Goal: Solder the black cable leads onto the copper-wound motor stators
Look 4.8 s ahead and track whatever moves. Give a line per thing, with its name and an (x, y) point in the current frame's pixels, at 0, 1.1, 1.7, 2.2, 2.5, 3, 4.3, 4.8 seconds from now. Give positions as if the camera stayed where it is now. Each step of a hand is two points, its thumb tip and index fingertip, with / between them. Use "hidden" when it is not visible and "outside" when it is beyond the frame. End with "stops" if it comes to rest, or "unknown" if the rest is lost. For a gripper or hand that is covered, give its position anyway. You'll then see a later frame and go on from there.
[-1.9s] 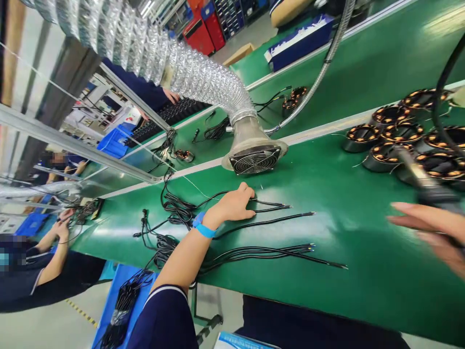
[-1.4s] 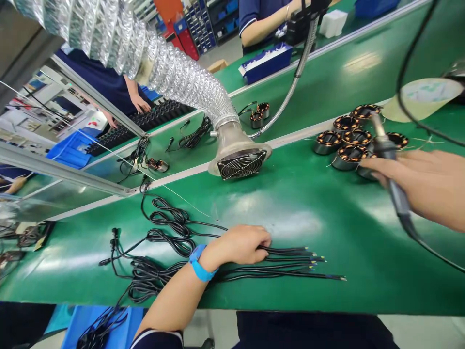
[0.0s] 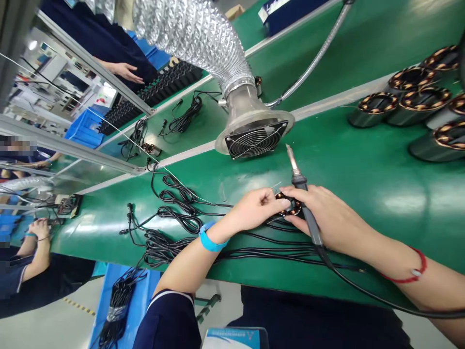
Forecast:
soldering iron: (304, 202) (312, 197) (376, 209) (359, 204) (334, 213) (332, 217) (348, 215) (345, 211)
copper-wound motor stator: (288, 205) (295, 199) (302, 193) stops
bundled black cable: (179, 190) (179, 190) (181, 192) (173, 197) (169, 199) (166, 201) (186, 194) (187, 193)
left hand: (287, 195)/(268, 206) (287, 203)/(281, 213) (280, 214)/(271, 212) (286, 215)/(278, 213) (287, 210)/(282, 230) (295, 214)/(292, 238) (283, 185)/(280, 192) (282, 183)/(279, 190)
right hand: (285, 213)/(280, 194) (297, 204)/(287, 187) (327, 202)/(327, 175) (309, 202)/(319, 178) (290, 214)/(301, 182) (292, 217)/(303, 186) (334, 219)/(335, 206) unknown

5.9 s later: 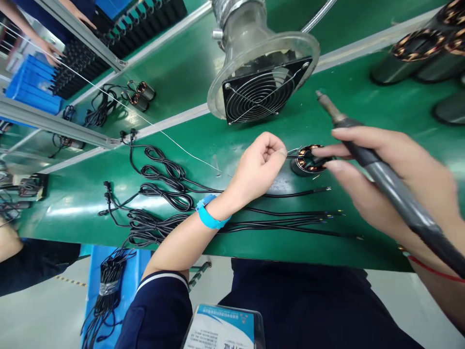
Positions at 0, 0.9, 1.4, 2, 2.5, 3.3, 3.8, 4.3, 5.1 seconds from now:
soldering iron: (378, 171) (372, 163) (336, 162) (386, 202) (380, 200) (366, 176) (353, 172) (342, 170) (382, 210)
bundled black cable: (165, 165) (163, 169) (168, 167) (172, 169) (175, 168) (170, 169) (167, 170) (166, 170) (176, 169)
left hand: (283, 150)/(282, 155) (288, 169)/(285, 174) (286, 166)/(282, 172) (291, 168)/(285, 174) (293, 167)/(286, 173) (295, 166)/(291, 169) (301, 171)/(303, 172) (286, 167)/(286, 171) (292, 169)/(289, 173)
right hand: (323, 163)/(328, 128) (327, 156)/(336, 124) (307, 158)/(308, 130) (359, 204)/(362, 190) (360, 205)/(362, 186) (320, 169)/(328, 132) (310, 166)/(321, 134) (310, 166)/(305, 138) (358, 214)/(362, 200)

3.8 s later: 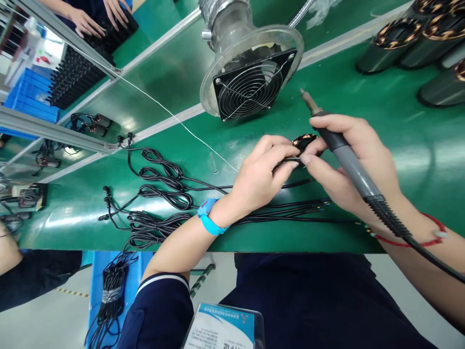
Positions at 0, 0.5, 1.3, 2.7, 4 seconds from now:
soldering iron: (344, 155) (334, 155) (374, 190) (381, 138) (336, 157)
copper-wound motor stator: (305, 147) (301, 150) (307, 150) (306, 149) (307, 165)
left hand: (294, 160)/(297, 161) (281, 159)/(280, 162) (287, 159)/(284, 163) (285, 160)/(285, 162) (290, 158)/(280, 162)
right hand: (303, 154)/(310, 121) (303, 154)/(296, 128) (352, 197)/(354, 182) (331, 147)/(324, 112) (303, 166)/(298, 128)

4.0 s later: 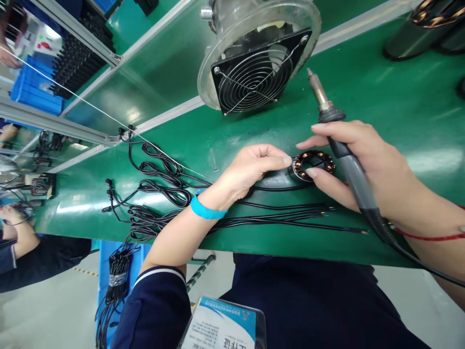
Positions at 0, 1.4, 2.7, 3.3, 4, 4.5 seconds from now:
soldering iron: (347, 162) (447, 163) (347, 141) (320, 165) (330, 160) (335, 157)
copper-wound motor stator: (313, 167) (222, 128) stops
copper-wound motor stator: hidden outside (315, 148) (297, 167) (307, 160) (311, 155)
bundled black cable: (163, 163) (151, 155) (162, 162) stops
left hand: (295, 159)/(284, 163) (176, 107)/(189, 109) (276, 150)/(277, 169) (289, 151)/(293, 161) (302, 166)/(285, 174) (302, 178)/(298, 180)
right hand: (308, 168)/(306, 127) (424, 162)/(390, 141) (315, 159)/(313, 130) (295, 176)/(291, 154) (295, 174)/(299, 145) (304, 169)/(302, 138)

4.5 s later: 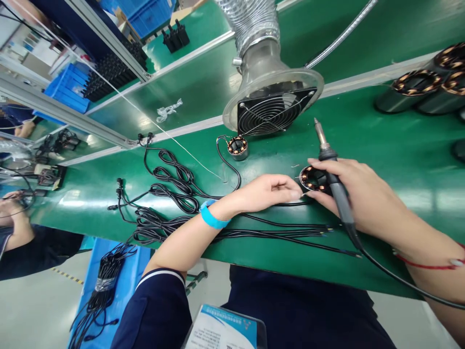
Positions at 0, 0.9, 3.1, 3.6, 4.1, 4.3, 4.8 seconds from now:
soldering iron: (335, 184) (396, 183) hidden hidden (351, 183) (330, 185) (318, 185)
copper-wound motor stator: (314, 180) (313, 175) (313, 175) (313, 175) (309, 174) (308, 178) (305, 175)
left hand: (306, 199)/(302, 201) (303, 181)/(286, 181) (283, 182)/(280, 184) (284, 181)/(280, 183) (282, 180)/(280, 182) (282, 179)/(279, 182) (284, 178)/(277, 180)
right hand: (307, 192)/(306, 165) (330, 182)/(351, 154) unknown

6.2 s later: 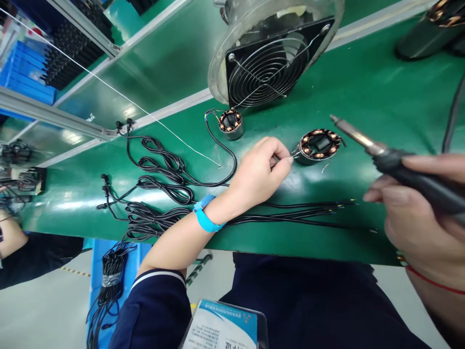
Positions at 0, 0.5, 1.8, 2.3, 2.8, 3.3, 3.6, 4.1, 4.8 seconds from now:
soldering iron: (359, 170) (385, 198) (371, 165) (353, 163) (370, 160) (373, 160) (349, 149) (386, 179) (381, 203)
copper-wound motor stator: (318, 146) (318, 146) (316, 146) (316, 145) (318, 144) (314, 147) (302, 149) (311, 148) (311, 148)
left hand: (288, 159)/(284, 164) (287, 159)/(284, 164) (292, 155)/(284, 160) (291, 153)/(293, 157) (301, 161)/(306, 160) (285, 160)/(288, 165) (280, 155)/(283, 160) (282, 160)/(284, 164) (279, 159)/(283, 164)

